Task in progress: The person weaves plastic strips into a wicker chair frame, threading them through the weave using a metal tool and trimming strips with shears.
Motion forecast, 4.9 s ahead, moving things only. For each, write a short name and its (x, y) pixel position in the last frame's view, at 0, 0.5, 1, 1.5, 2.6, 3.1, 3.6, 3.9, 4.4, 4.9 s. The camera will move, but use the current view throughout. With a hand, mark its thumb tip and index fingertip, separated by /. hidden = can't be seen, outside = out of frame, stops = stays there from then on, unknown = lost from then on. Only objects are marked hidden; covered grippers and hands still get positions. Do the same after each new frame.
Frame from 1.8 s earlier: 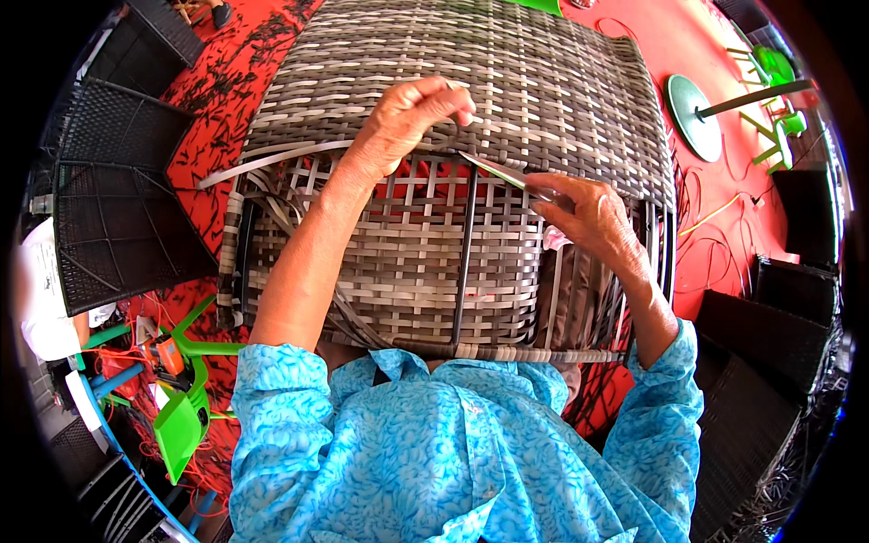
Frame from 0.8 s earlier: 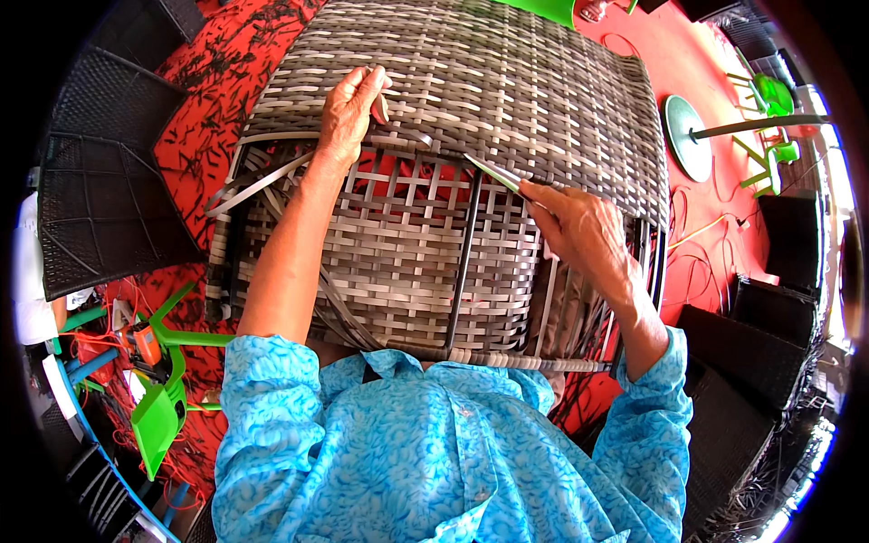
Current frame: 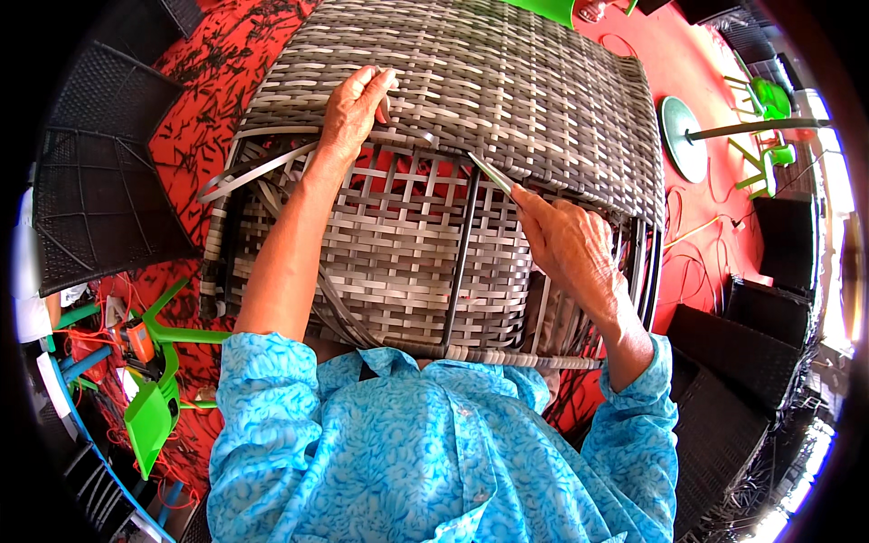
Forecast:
metal shears with pink-wrapped handles: (511, 187) (514, 175) (529, 184) (533, 182) (541, 167) (550, 168) (558, 162) (565, 157) (557, 158) (564, 159)
long gray-brown plastic weaving strip: (258, 171) (263, 151) (274, 141) (281, 136) (300, 122) (313, 119) (333, 110) (342, 107) stops
left hand: (390, 67)/(396, 82) (410, 66)/(414, 81) (461, 128)/(455, 121) (461, 136)/(453, 131) (477, 127)/(471, 126) (482, 126)/(477, 125) (494, 123)/(489, 120) stops
right hand: (529, 211)/(524, 187) (532, 188)/(522, 167) (544, 196)/(538, 177) (551, 196)/(543, 181) (560, 183)/(552, 171) (574, 183)/(559, 169) (577, 175)/(569, 174) (583, 182)/(580, 176) (582, 186)/(578, 178) (588, 171)/(580, 168)

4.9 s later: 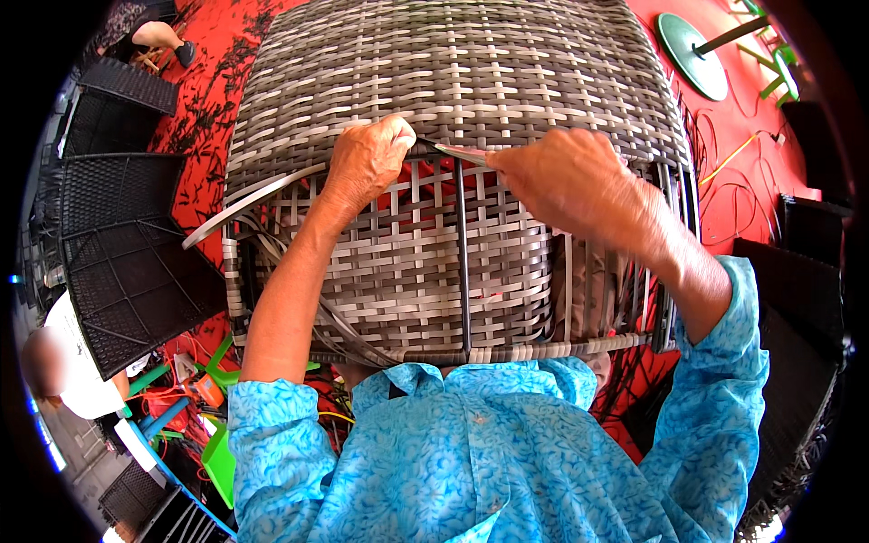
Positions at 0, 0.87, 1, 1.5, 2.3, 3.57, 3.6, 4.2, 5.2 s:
metal shears with pink-wrapped handles: (486, 160) (453, 146) (447, 152) (444, 148) (480, 119) (480, 120) (478, 121) (475, 112) (509, 118)
long gray-brown plastic weaving strip: (251, 198) (242, 195) (242, 194) (240, 189) (242, 185) (223, 192) (222, 190) (204, 200) (264, 179)
left hand: (410, 136)/(405, 132) (403, 129)/(397, 127) (401, 131)/(396, 128) (398, 134)/(392, 133) (385, 109)/(393, 115) (336, 95)/(350, 105) (339, 93)/(353, 103) (337, 80)/(360, 103) (438, 137)/(415, 155)
right hand: (520, 166)/(515, 162) (486, 173)/(481, 155) (488, 192)/(490, 179) (494, 187)/(494, 182) (492, 119)/(491, 101) (489, 104)/(520, 97) (487, 104)/(520, 95) (487, 98)/(511, 88) (518, 102)/(543, 96)

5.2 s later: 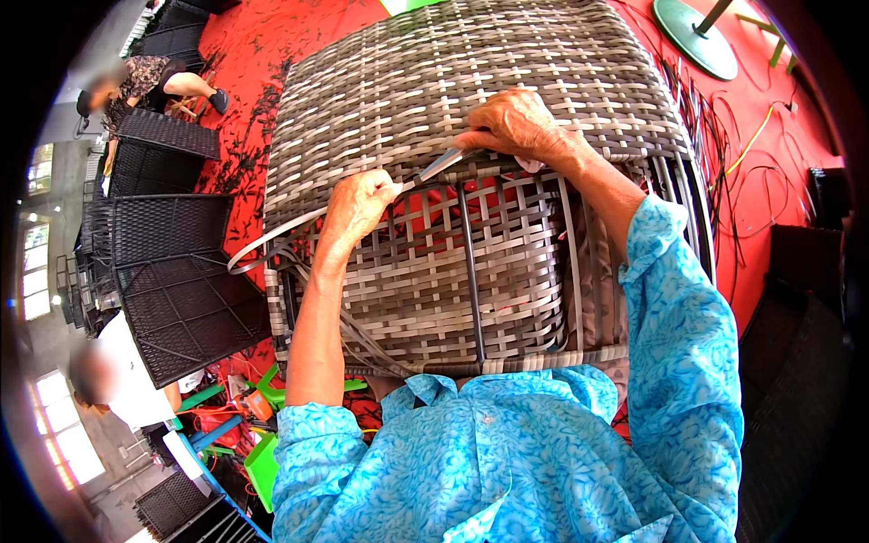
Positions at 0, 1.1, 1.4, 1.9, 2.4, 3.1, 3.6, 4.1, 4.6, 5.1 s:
metal shears with pink-wrapped handles: (455, 155) (476, 177) (527, 199) (546, 237) (548, 236) (544, 233) (526, 226) (492, 252) (485, 262) (457, 266)
left hand: (397, 184)/(382, 201) (410, 192)/(412, 175) (421, 187)/(421, 180) (431, 187)/(433, 179) (435, 185)/(435, 178) (435, 188)/(430, 179) (422, 191)/(419, 181) (398, 191)/(399, 181) stops
right hand: (457, 140)/(484, 127) (482, 163)/(513, 160) (538, 188)/(567, 193) (556, 226)/(579, 230) (555, 224)/(577, 230) (554, 222)/(575, 228) (538, 227)/(542, 235) (499, 252)/(489, 231) (488, 263)/(482, 230) (453, 275)/(454, 233)

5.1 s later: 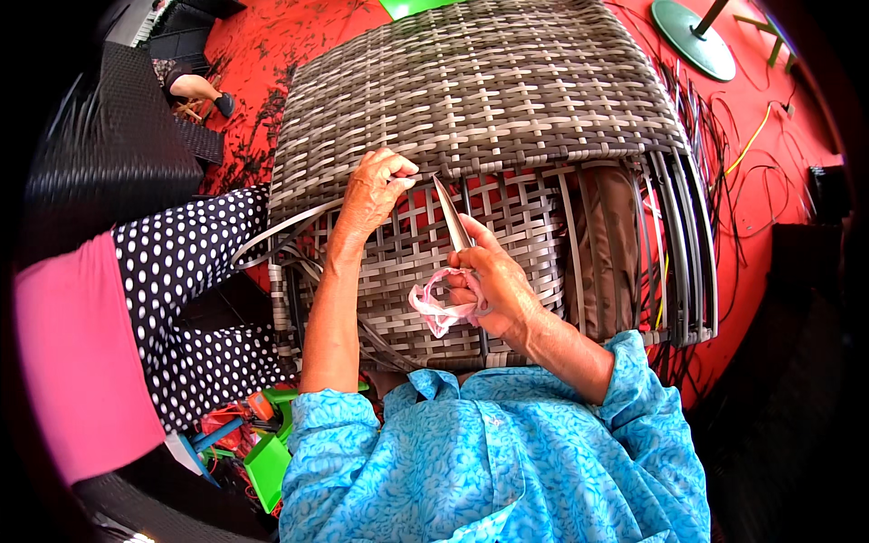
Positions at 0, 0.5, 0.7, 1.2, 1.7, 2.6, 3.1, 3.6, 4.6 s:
metal shears with pink-wrapped handles: (463, 246) (467, 250) (466, 250) (453, 257) (450, 257) (445, 247) (466, 233) (477, 207) (463, 196)
long gray-brown plastic weaving strip: (284, 225) (282, 228) (282, 229) (274, 230) (271, 232) (260, 241) (268, 238) stops
left hand: (413, 177)/(411, 169) (409, 179)/(405, 172) (408, 179)/(403, 170) (404, 182)/(405, 178) (400, 185)/(401, 172) (389, 192)/(388, 184) (397, 187)/(395, 181) (401, 180)/(404, 170) (410, 192)/(406, 186)
right hand: (459, 253)/(460, 216) (466, 248)/(463, 219) (463, 249)/(462, 219) (457, 233)/(452, 217) (450, 239)/(443, 217) (439, 230)/(430, 208) (461, 223)/(451, 202) (478, 207)/(458, 188) (436, 194)/(438, 185)

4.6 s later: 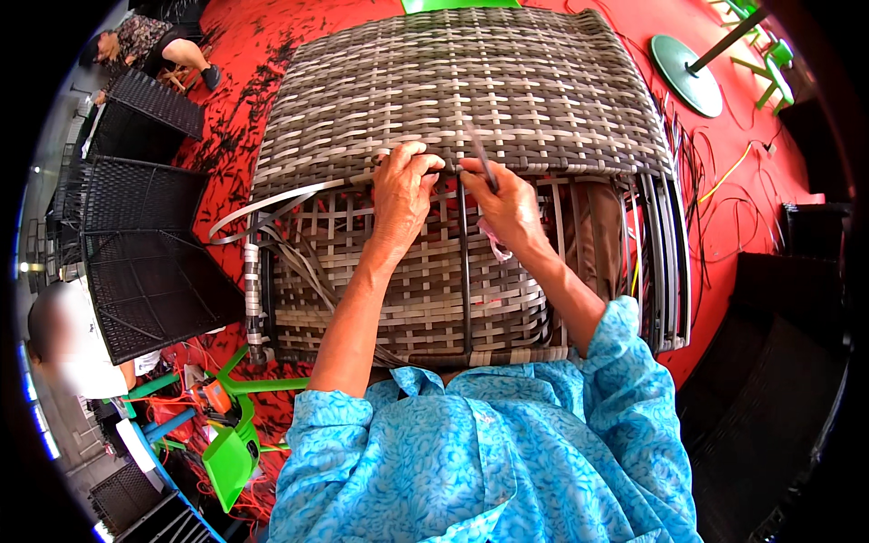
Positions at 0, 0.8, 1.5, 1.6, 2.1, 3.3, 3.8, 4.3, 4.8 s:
metal shears with pink-wrapped handles: (492, 183) (419, 178) (471, 185) (472, 180) (695, 255) (728, 276) (717, 268) (751, 298) (716, 360)
long gray-brown plastic weaving strip: (277, 198) (249, 219) (254, 218) (254, 217) (436, 178) (462, 181) (471, 176) (562, 194) (628, 203)
left hand: (434, 172)/(434, 165) (362, 260)/(362, 247) (379, 273)/(375, 256) (390, 270)/(384, 243) (412, 270)/(397, 228) (295, 201)/(288, 194) (302, 189)/(295, 182) (393, 158)/(387, 156) (691, 392)/(704, 354)
right hand: (466, 177)/(466, 170) (399, 181)/(416, 182) (450, 180)/(472, 193) (450, 180)/(478, 195) (720, 187)/(721, 213) (733, 249)/(727, 262) (721, 243)/(715, 261) (745, 283)/(742, 297) (695, 384)/(706, 369)

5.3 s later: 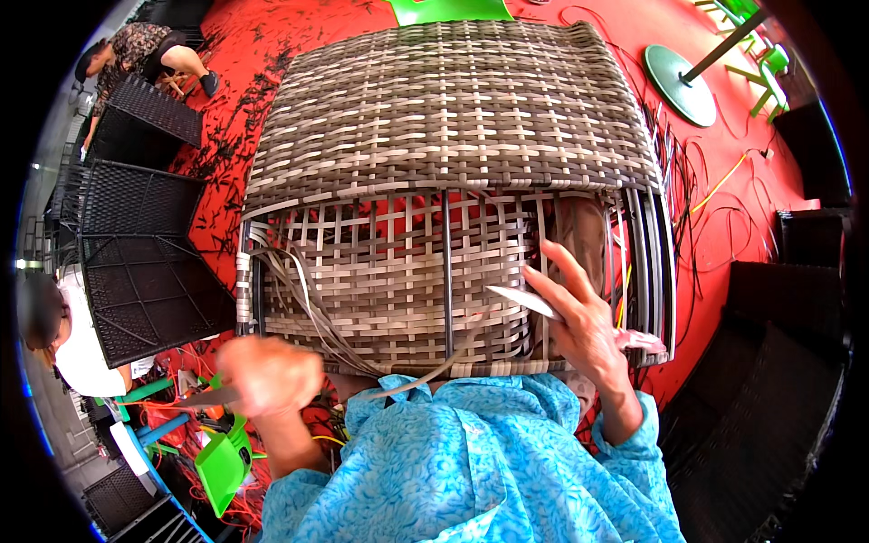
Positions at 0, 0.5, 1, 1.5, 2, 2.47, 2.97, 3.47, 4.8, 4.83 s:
metal shears with pink-wrapped handles: (559, 316) (409, 286) (390, 272) (434, 265) (512, 265) (450, 240) (432, 240) (424, 241) (447, 285) (449, 283)
long gray-brown plastic weaving strip: (440, 369) (282, 273) (276, 298) (440, 152) (344, 245) (324, 258) (329, 259) (327, 258) (375, 257) (374, 257)
left hand: (232, 394)/(259, 407) (96, 407)/(106, 412) (126, 323)/(123, 307) (446, 171)/(432, 155) (423, 172)/(418, 163) (405, 180)/(402, 175) (405, 181)/(403, 177) (404, 182)/(404, 177) (395, 183)/(396, 184) (393, 181)/(395, 184)
right hand: (552, 309)/(531, 273) (406, 287)/(370, 251) (378, 270)/(361, 256) (391, 279)/(378, 259) (499, 258)/(493, 244) (442, 234)/(440, 222) (428, 216)/(417, 216) (422, 215)/(410, 220) (444, 281)/(437, 272) (447, 280)/(441, 271)

